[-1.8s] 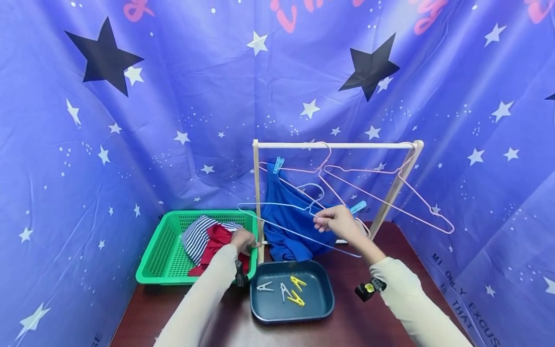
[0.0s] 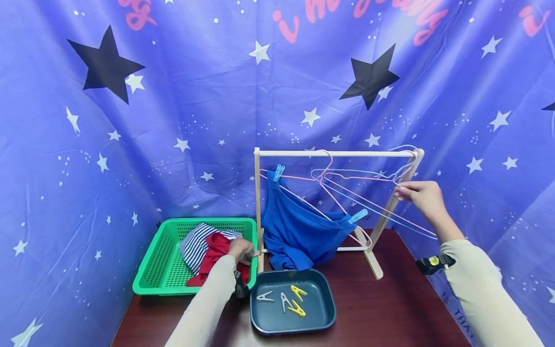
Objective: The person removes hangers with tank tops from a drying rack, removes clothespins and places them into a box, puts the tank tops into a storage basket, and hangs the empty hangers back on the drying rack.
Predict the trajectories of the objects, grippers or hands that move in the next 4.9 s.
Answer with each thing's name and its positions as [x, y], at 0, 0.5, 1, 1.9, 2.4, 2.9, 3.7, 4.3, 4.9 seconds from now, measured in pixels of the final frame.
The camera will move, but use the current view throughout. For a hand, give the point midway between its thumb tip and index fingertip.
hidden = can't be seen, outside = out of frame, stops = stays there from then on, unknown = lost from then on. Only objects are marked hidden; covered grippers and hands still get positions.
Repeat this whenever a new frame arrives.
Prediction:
light blue wire hanger: [390, 193] [378, 193] [387, 193] [391, 194] stops
right hand: [405, 187] [393, 189] [401, 191] [410, 192] [413, 192] [400, 172] [336, 186] [330, 196] [330, 194]

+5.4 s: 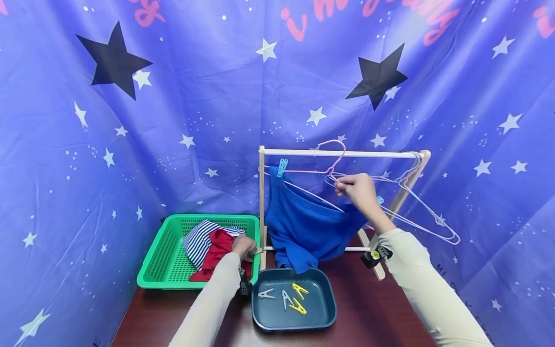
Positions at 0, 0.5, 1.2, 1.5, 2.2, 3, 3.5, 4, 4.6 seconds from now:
pink wire hanger: [326, 184] [349, 189] [340, 214] [329, 216] [314, 217] [313, 218] [313, 217] [309, 221] [307, 221]
blue tank top: [308, 227] [321, 230] [323, 246] [316, 248] [310, 248] [309, 249] [308, 248] [305, 251] [303, 252]
light blue clothespin: [282, 168] [298, 173] [291, 205] [282, 209] [269, 213] [268, 216] [263, 218] [260, 223] [258, 223]
light blue clothespin: [380, 200] hidden hidden hidden [367, 216] [367, 216] [364, 212] [360, 217] hidden
left hand: [258, 251] [258, 250] [259, 251] [258, 251] [263, 251] [253, 210] [270, 208] stops
right hand: [345, 184] [366, 190] [360, 212] [350, 215] [334, 214] [333, 216] [331, 215] [327, 219] [325, 220]

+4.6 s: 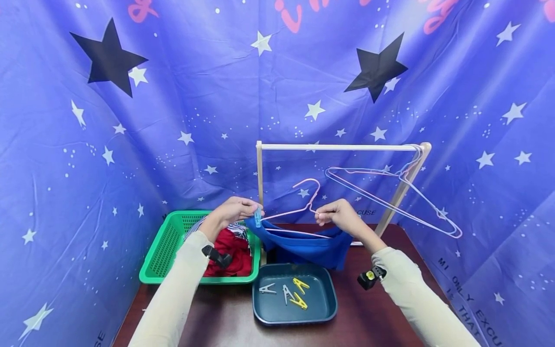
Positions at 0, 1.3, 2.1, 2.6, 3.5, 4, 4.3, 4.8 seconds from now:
light blue clothespin: [258, 219] [256, 219] [257, 217] [256, 213] [274, 238] [281, 262] [289, 270] hidden
left hand: [267, 208] [267, 208] [267, 206] [264, 203] [287, 229] [297, 257] [300, 273] [298, 283]

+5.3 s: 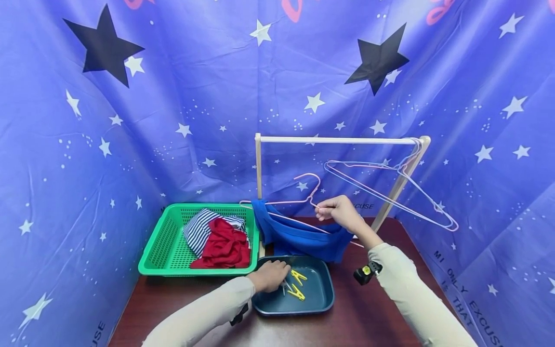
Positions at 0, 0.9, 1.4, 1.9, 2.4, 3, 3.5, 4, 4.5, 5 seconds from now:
pink wire hanger: [306, 210] [311, 211] [334, 214] [333, 220] [316, 223] [305, 224] [300, 223] [294, 225] stops
blue tank top: [302, 238] [304, 240] [313, 238] [308, 233] [297, 226] [288, 217] [284, 220] [282, 224] stops
light blue clothespin: hidden hidden hidden [361, 257] [334, 259] [324, 254] [322, 253] [319, 258] [314, 263] [313, 263]
left hand: [293, 279] [292, 286] [289, 287] [293, 287] [302, 258] [321, 248] [332, 256] [333, 261] [326, 267] [324, 265]
right hand: [325, 210] [330, 210] [353, 213] [345, 221] [323, 220] [308, 219] [303, 221] [300, 224] stops

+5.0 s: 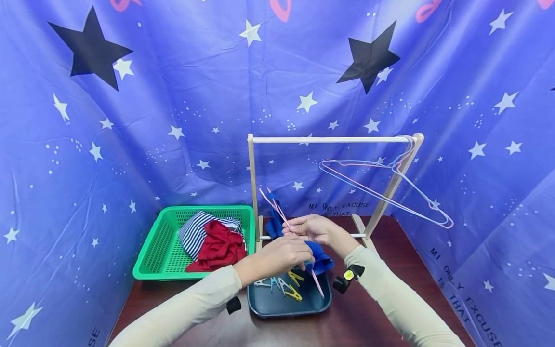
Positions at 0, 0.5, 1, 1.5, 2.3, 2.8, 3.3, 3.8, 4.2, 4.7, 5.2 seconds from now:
pink wire hanger: [289, 227] [289, 227] [290, 228] [292, 227] [300, 218] [302, 216] [300, 216] [299, 219] stops
blue tank top: [275, 226] [275, 226] [275, 226] [279, 229] [303, 243] [304, 241] [301, 241] stops
light blue clothespin: [308, 263] [308, 264] [311, 262] [306, 268] [299, 275] [303, 283] [306, 286] [309, 296] stops
left hand: [319, 265] [320, 261] [320, 261] [312, 263] [309, 276] [315, 282] [316, 286] [314, 291] stops
right hand: [294, 227] [294, 229] [296, 229] [304, 231] [318, 220] [323, 215] [320, 216] [319, 219] stops

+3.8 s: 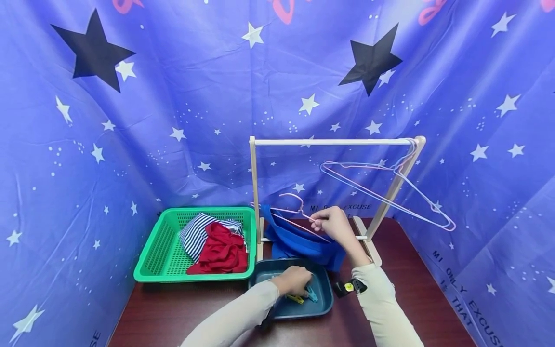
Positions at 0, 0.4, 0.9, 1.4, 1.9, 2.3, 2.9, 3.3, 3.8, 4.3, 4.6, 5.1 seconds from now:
pink wire hanger: [300, 221] [300, 222] [300, 223] [300, 224] [302, 223] [301, 222] [301, 223] [302, 218] [311, 209] [321, 212] [326, 214] [325, 214]
blue tank top: [302, 244] [301, 245] [301, 246] [301, 247] [302, 246] [301, 246] [301, 247] [303, 243] [307, 240] [315, 242] stops
left hand: [315, 294] [310, 294] [309, 295] [311, 295] [311, 294] [311, 294] [313, 295] [311, 295] [317, 283] [298, 212] [294, 207] [291, 212]
right hand: [321, 221] [321, 223] [321, 224] [321, 224] [323, 223] [323, 223] [323, 224] [324, 218] [331, 209] [342, 212] stops

